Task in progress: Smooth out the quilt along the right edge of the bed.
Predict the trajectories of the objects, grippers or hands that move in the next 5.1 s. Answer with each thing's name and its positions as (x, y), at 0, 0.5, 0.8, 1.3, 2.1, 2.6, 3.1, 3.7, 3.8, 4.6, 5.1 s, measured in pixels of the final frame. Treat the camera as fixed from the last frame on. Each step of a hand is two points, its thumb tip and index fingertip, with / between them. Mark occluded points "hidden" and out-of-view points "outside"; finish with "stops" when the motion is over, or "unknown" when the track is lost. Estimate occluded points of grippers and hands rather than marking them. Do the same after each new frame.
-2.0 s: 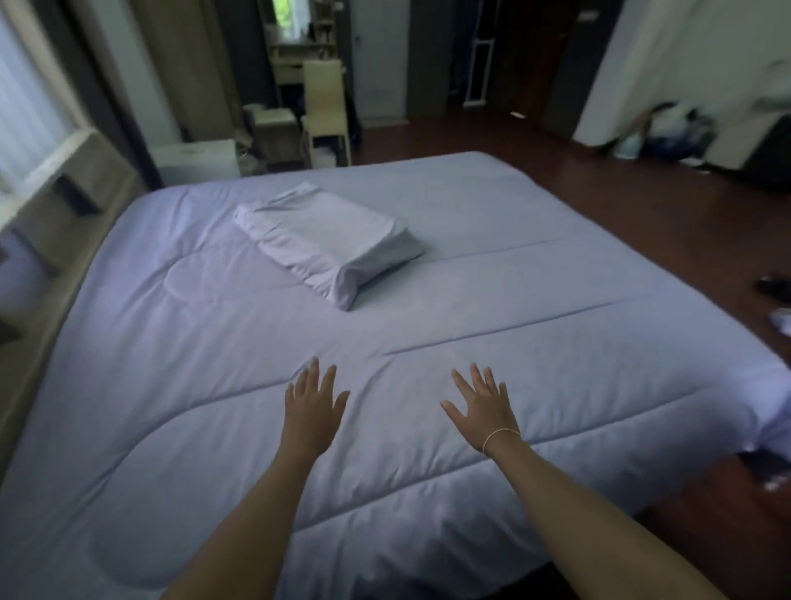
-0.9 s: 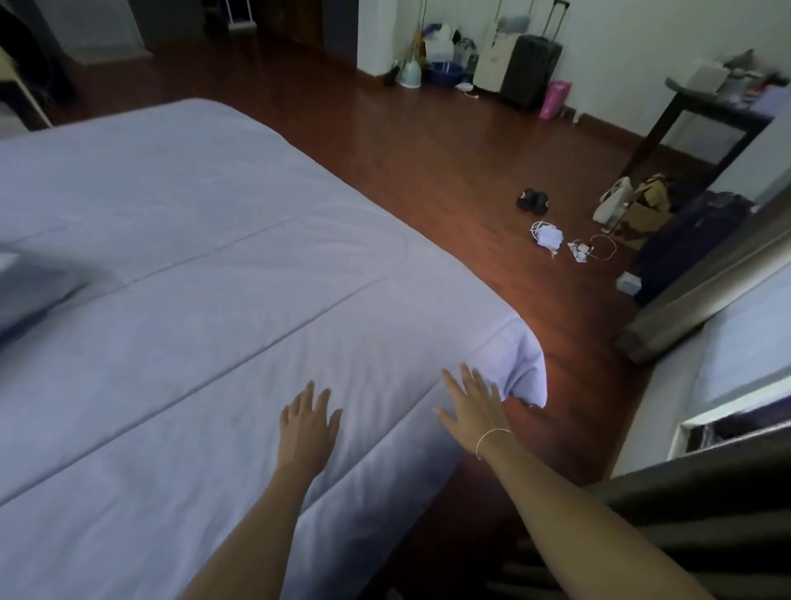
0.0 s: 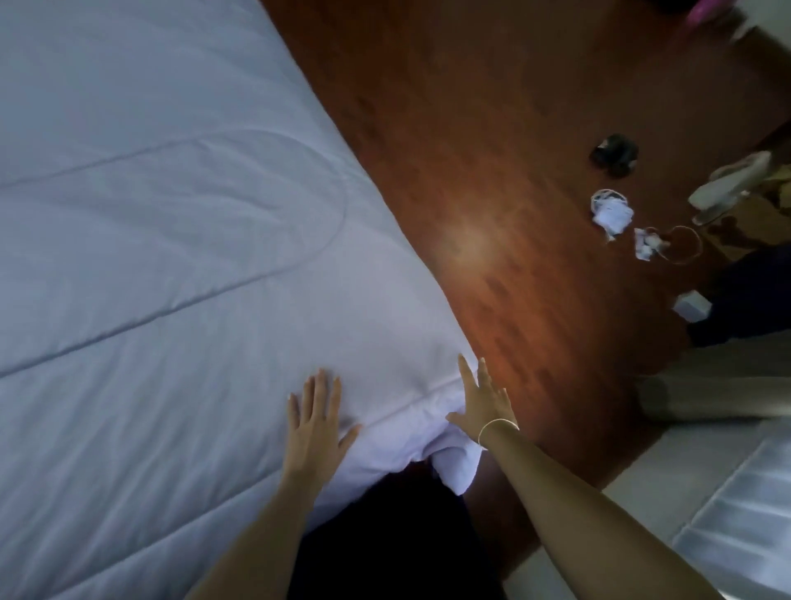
lavender quilt: (173, 260) (205, 332) (187, 354) (238, 362) (13, 315) stops
left hand: (360, 424)/(334, 392) (343, 437)/(337, 408) (370, 439)/(367, 412) (331, 400)/(292, 388) (348, 338)/(308, 303) (419, 220)/(380, 194) (426, 111)/(403, 104) outside outside outside outside
right hand: (449, 413)/(464, 355) (447, 389)/(448, 375) (496, 402)/(468, 368) (400, 380)/(391, 342) (447, 307)/(438, 276) (496, 173)/(482, 136) (492, 93)/(475, 85) outside outside outside outside

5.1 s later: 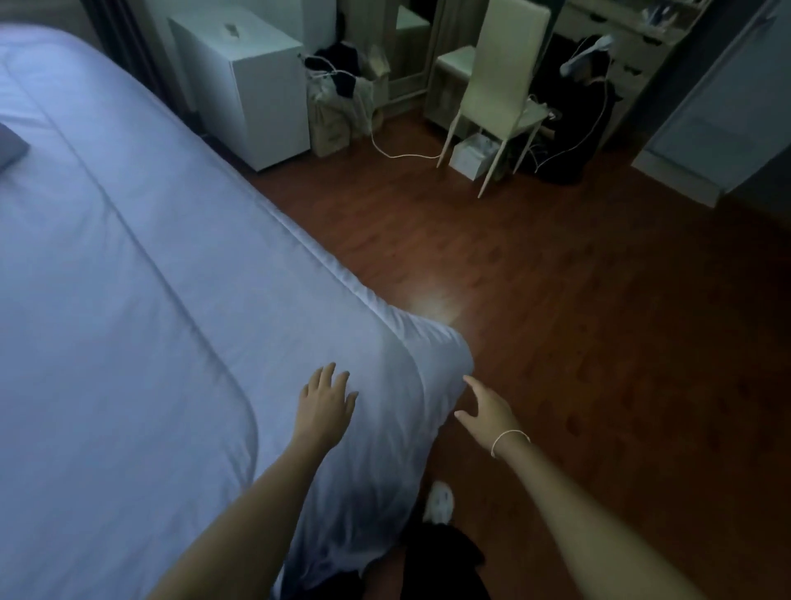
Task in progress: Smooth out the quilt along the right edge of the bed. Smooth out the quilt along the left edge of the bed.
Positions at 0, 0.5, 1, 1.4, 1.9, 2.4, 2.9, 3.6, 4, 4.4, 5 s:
lavender quilt: (167, 322) (167, 322) (223, 333) (221, 351) (195, 353) outside stops
left hand: (355, 391)/(343, 371) (375, 347)/(346, 351) (378, 354)/(346, 348) (355, 366)/(318, 363) (355, 364)/(324, 353) (330, 272)/(299, 260) (354, 145)/(345, 153) (198, 44)/(188, 46) (153, 18)/(128, 10) (107, 8)/(81, 9) (71, 34)/(58, 53)
right hand: (456, 414)/(466, 378) (429, 351)/(411, 316) (438, 341)/(411, 333) (424, 347)/(416, 344) (393, 344)/(394, 324) (388, 235)/(381, 213) (372, 134)/(365, 137) (240, 38)/(230, 26) (183, 16)/outside (135, 1)/outside (99, 35)/(97, 34)

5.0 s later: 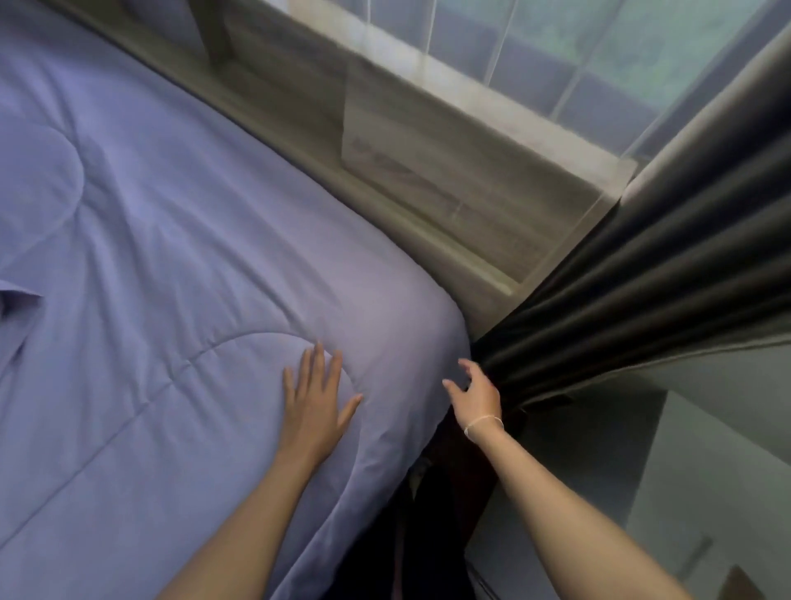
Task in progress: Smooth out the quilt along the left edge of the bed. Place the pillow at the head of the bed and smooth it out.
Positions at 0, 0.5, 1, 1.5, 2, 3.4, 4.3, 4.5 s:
lavender quilt: (192, 309) (238, 302) (253, 309) (265, 319) (261, 339) outside stops
left hand: (359, 388)/(333, 363) (368, 360)/(361, 347) (374, 329)/(358, 300) (376, 329)/(358, 296) (369, 319)/(352, 292) outside outside outside
right hand: (443, 382)/(460, 361) (457, 356)/(454, 348) (463, 361)/(455, 353) (444, 340)/(453, 330) (432, 337)/(442, 317) (106, 480)/(101, 414) (170, 474)/(153, 412) (171, 473)/(154, 411)

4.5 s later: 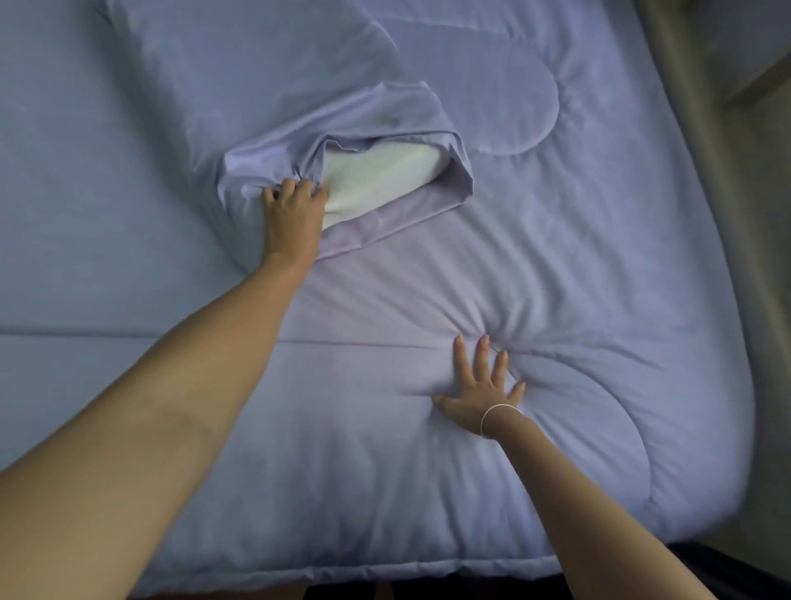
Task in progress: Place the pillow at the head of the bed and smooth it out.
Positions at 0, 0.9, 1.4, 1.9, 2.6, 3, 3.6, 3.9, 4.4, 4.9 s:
pillow in lavender pillowcase: (290, 111) (248, 198) (225, 289) (227, 318) (230, 326) (259, 307) (295, 301) (295, 308) (254, 317) (262, 321)
left hand: (305, 217)/(313, 219) (230, 346)/(175, 327) (82, 498)/(111, 460) (84, 561)/(106, 492) (138, 401)/(124, 353) (220, 239)/(218, 209) (128, 167)/(100, 145) (167, 173)/(145, 149) (133, 278)/(124, 289) (174, 291)/(181, 293)
right hand: (434, 395)/(457, 339) (449, 305)/(455, 284) (513, 425)/(490, 370) (490, 421)/(488, 433) (395, 324)/(428, 281) (295, 250)/(301, 213) (368, 133)/(390, 118) (306, 164)/(312, 134) (351, 277)/(408, 241) (369, 289)/(378, 286)

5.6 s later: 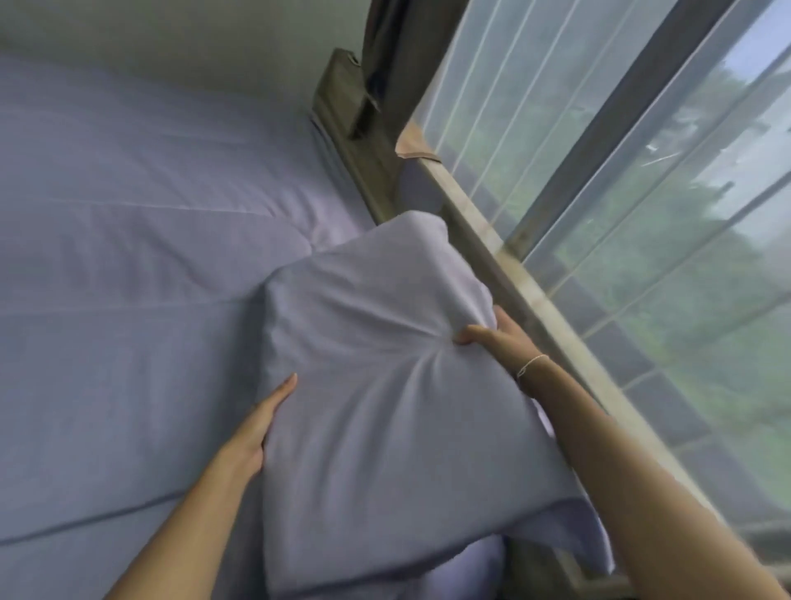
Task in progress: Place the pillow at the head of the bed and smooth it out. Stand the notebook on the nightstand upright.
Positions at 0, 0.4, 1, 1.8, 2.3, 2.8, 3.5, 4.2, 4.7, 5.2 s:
pillow in lavender pillowcase: (395, 396) (500, 370) (516, 357) (516, 346) (517, 350) (540, 370) (515, 382) (515, 382) (515, 382) hidden
left hand: (304, 381)/(315, 396) (439, 395)/(404, 382) (534, 516)/(498, 491) (526, 551)/(504, 534) (495, 431)/(498, 382) (456, 458)/(469, 397) (467, 530)/(478, 503) outside outside outside
right hand: (457, 335)/(463, 314) (542, 334)/(550, 296) (584, 436)/(607, 351) (585, 419)/(605, 362) (591, 395)/(613, 354) (615, 451)/(647, 416) outside outside outside outside

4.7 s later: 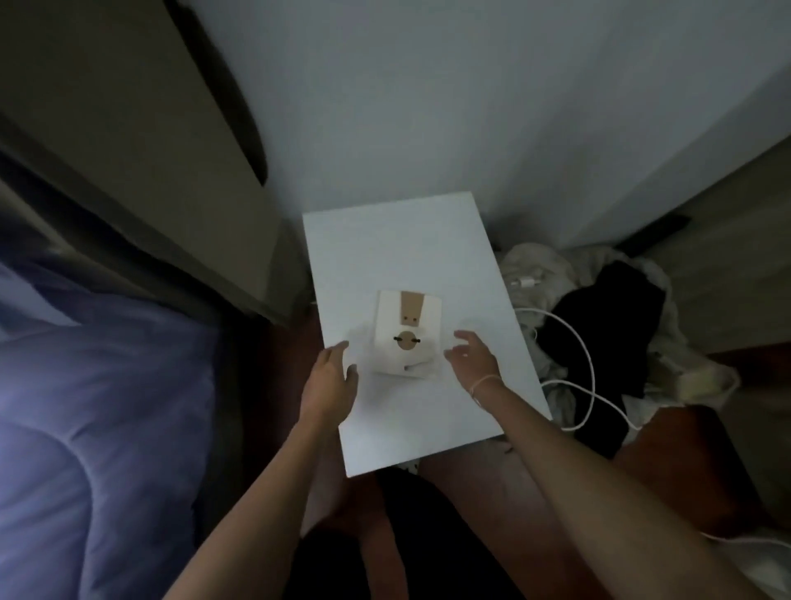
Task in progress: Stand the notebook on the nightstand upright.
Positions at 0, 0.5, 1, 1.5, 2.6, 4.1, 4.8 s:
small white notebook with stand: (407, 334) (408, 333) (406, 321) (397, 298) (406, 285) (440, 292) (411, 280)
left hand: (353, 363)/(344, 339) (393, 373)/(376, 342) (373, 324)/(366, 319) (405, 285)/(381, 289) (414, 277)/(397, 237) (441, 240)/(452, 258) (382, 296)/(375, 266)
right hand: (447, 353)/(452, 337) (431, 346)/(436, 346) (429, 334)/(431, 336) (412, 319)/(410, 334) (412, 309)/(417, 290) (426, 346)/(444, 321) (440, 306)/(442, 281)

